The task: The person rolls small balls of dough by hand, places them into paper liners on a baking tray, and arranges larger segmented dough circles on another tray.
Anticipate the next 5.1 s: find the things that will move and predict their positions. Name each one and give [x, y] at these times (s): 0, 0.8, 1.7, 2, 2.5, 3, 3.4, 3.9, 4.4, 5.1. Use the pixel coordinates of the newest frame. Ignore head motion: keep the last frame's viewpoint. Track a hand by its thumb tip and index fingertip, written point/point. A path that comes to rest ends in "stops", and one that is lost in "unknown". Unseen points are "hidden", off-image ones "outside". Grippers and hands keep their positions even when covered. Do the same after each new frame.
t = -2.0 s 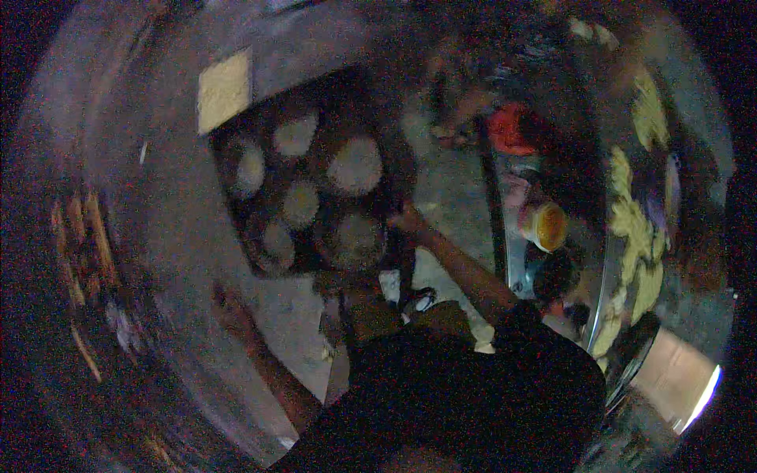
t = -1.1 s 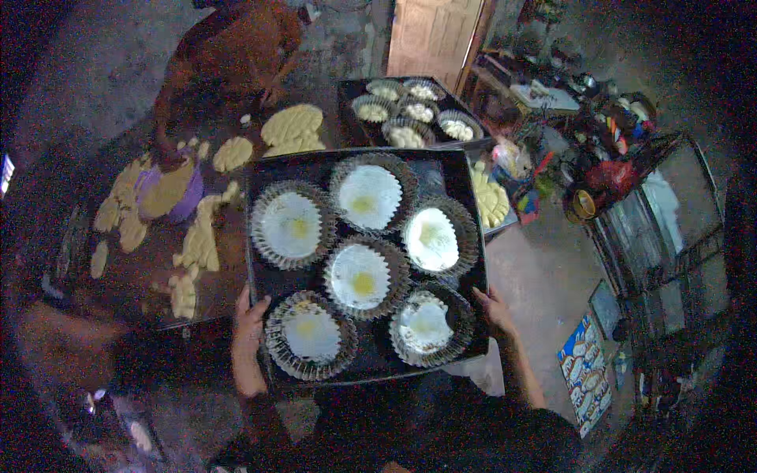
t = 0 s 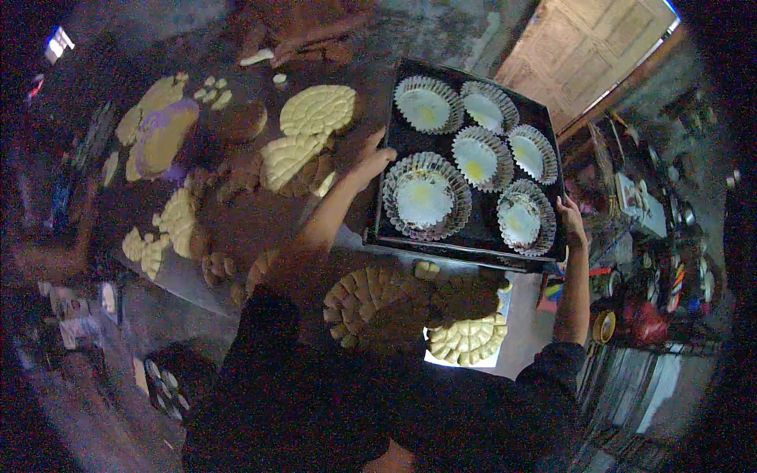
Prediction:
cluster of small dough balls: [218, 274] [218, 274] [218, 274] [218, 274] [218, 274] [218, 274] [218, 274] [229, 251] [409, 228] [511, 219]
small piece of dough: hidden hidden [202, 348] [251, 399] [245, 388] [230, 313] [239, 287] hidden hidden hidden
left hand: [394, 160]/[380, 135] [238, 296]/[237, 288] [194, 351]/[201, 334] [244, 387]/[248, 374] [239, 372]/[250, 363] [225, 312]/[225, 300] [240, 297]/[234, 281] [186, 283]/[179, 271] [213, 274]/[204, 260] [311, 288]/[311, 270]
right hand: [559, 202]/[556, 195] [411, 278]/[409, 260] [226, 365]/[199, 354] [258, 410]/[247, 404] [250, 411]/[229, 390] [231, 317]/[235, 300] [239, 288]/[247, 280] [220, 266]/[223, 247] [437, 201]/[406, 193] [497, 273]/[499, 260]

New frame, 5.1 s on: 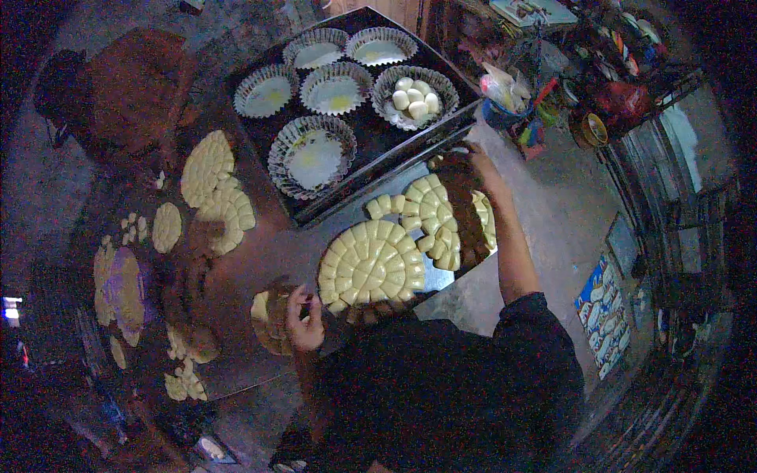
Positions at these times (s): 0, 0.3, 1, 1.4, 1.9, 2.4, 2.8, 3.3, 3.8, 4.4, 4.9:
small piece of dough: hidden hidden [256, 328] [235, 339] [209, 389] [152, 309] [165, 300] [172, 362] [223, 378] [218, 420] [211, 404]
small piece of dough: hidden hidden [258, 321] [235, 317] stops
left hand: [315, 301]/[303, 287] [343, 306]/[334, 291] [252, 326]/[251, 318] [233, 349]/[226, 342] [205, 365]/[197, 350] [198, 356]/[196, 348] [185, 358]/[188, 349] [162, 368]/[168, 347] [217, 385]/[206, 363] [217, 415]/[220, 403] [205, 400]/[210, 391]
right hand: [459, 159]/[453, 147] [473, 155]/[468, 151] [257, 334]/[254, 318] [241, 343]/[237, 329] [194, 384]/[181, 362] [154, 320]/[154, 305] [155, 302]/[162, 290] [167, 355]/[161, 345] [238, 388]/[225, 377] [221, 427]/[209, 423] [216, 412]/[193, 398]

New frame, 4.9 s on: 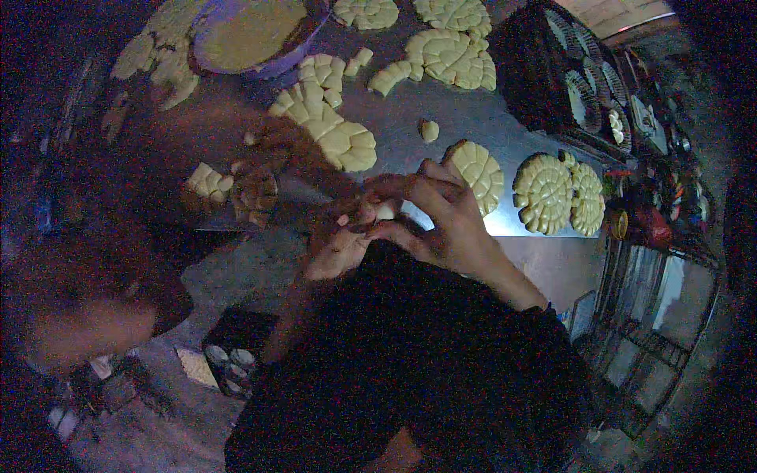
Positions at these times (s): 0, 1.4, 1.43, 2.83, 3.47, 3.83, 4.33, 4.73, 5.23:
small piece of dough: [429, 130] [463, 205] [451, 200] [332, 104] [482, 168] [510, 217] [477, 198] [390, 143] [383, 181]
left hand: [359, 205]/[380, 193] [439, 214]/[437, 194] [435, 215]/[435, 195] [293, 118]/[316, 106] [479, 181]/[464, 150] [486, 179]/[486, 170] [457, 178]/[462, 158] [361, 134]/[382, 125] [354, 160]/[354, 149]
right hand: [383, 230]/[381, 186] [441, 217]/[433, 189] [437, 220]/[427, 184] [327, 79]/[320, 62] [501, 193]/[503, 173] [536, 223]/[536, 215] [512, 207]/[517, 165] [389, 171]/[386, 115] [393, 180]/[388, 159]

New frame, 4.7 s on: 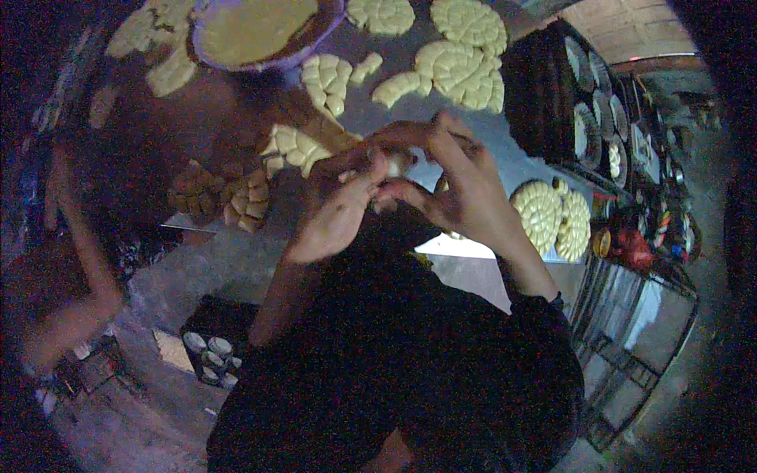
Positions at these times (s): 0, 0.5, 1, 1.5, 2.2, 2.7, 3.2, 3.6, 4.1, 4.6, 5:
small piece of dough: [394, 167] [377, 189] [360, 197] hidden hidden hidden hidden hidden hidden hidden hidden
small piece of dough: hidden hidden [483, 201] [610, 257] [451, 250] [193, 151] [270, 63] [241, 143] [535, 319] [585, 358] [588, 372]
left hand: [367, 159]/[388, 149] [350, 168]/[351, 154] [359, 214]/[369, 180] [441, 207]/[441, 173] [405, 225]/[379, 189] [256, 142]/[270, 115] [228, 131]/[258, 115] [247, 153]/[290, 129] [469, 272]/[466, 217] [519, 279]/[528, 258] [522, 298]/[539, 284]
right hand: [390, 197]/[396, 142] [387, 190]/[384, 169] [469, 192]/[476, 185] [561, 234]/[579, 234] [423, 218]/[425, 186] [234, 129]/[235, 102] [283, 52]/[286, 45] [301, 117]/[294, 88] [479, 253]/[479, 232] [528, 310]/[533, 305] [536, 310]/[546, 298]

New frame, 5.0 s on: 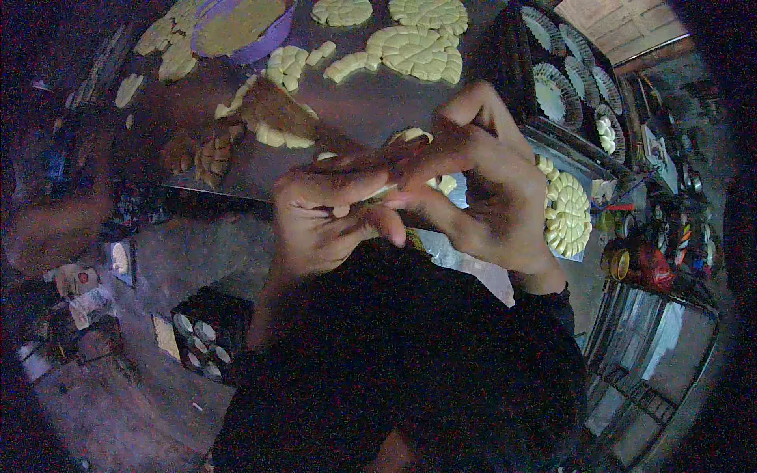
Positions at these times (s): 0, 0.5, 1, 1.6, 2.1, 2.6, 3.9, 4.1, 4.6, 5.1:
small piece of dough: [382, 192] [281, 65] [322, 138] [359, 145] hidden hidden hidden hidden hidden hidden
small piece of dough: hidden hidden hidden [478, 171] [493, 123] [296, 80] [256, 69] [312, 102] [440, 219] [346, 168]
left hand: [381, 186]/[401, 162] [311, 93]/[335, 95] [321, 184]/[335, 148] [411, 216]/[416, 202] [476, 113]/[468, 85] [325, 155]/[311, 95] [237, 101]/[247, 74] [304, 114]/[307, 82] [425, 202]/[436, 174] [327, 160]/[354, 136]
right hand: [401, 199]/[411, 176] [314, 128]/[336, 73] [355, 175]/[360, 167] [465, 160]/[486, 167] [489, 134]/[496, 100] [250, 90]/[267, 48] [278, 89]/[269, 61] [329, 122]/[323, 101] [449, 221]/[449, 211] [342, 208]/[340, 142]

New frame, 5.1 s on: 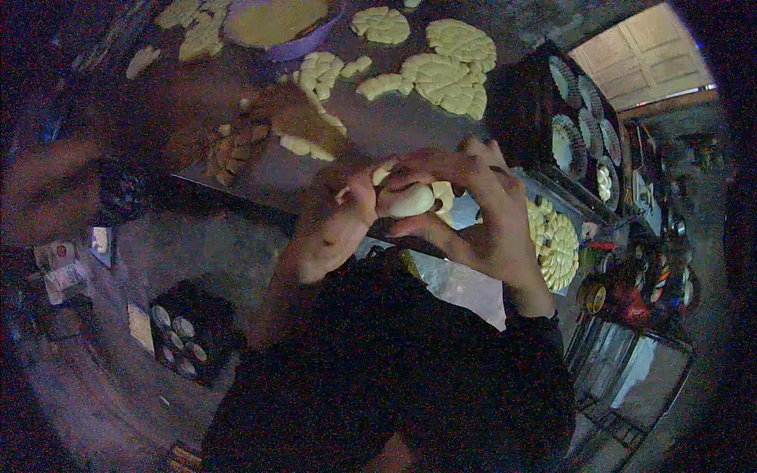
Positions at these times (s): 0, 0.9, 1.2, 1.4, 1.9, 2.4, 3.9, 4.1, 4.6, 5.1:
small piece of dough: hidden hidden [439, 176] [448, 184] [486, 171] [325, 110] [290, 37] [286, 42] [309, 56] [451, 136]
left hand: [390, 189]/[410, 168] [335, 188]/[335, 181] [360, 184]/[359, 162] [429, 199]/[447, 169] [475, 164]/[474, 131] [318, 189]/[330, 126] [300, 157]/[312, 154] [259, 152]/[271, 143] [263, 55]/[305, 52] [435, 161]/[431, 109]
right hand: [398, 238]/[413, 177] [445, 177]/[441, 167] [433, 181]/[443, 166] [435, 194]/[444, 182] [489, 189]/[498, 155] [291, 107]/[304, 65] [283, 42]/[292, 36] [278, 39]/[292, 35] [330, 35]/[326, 27] [465, 182]/[470, 142]

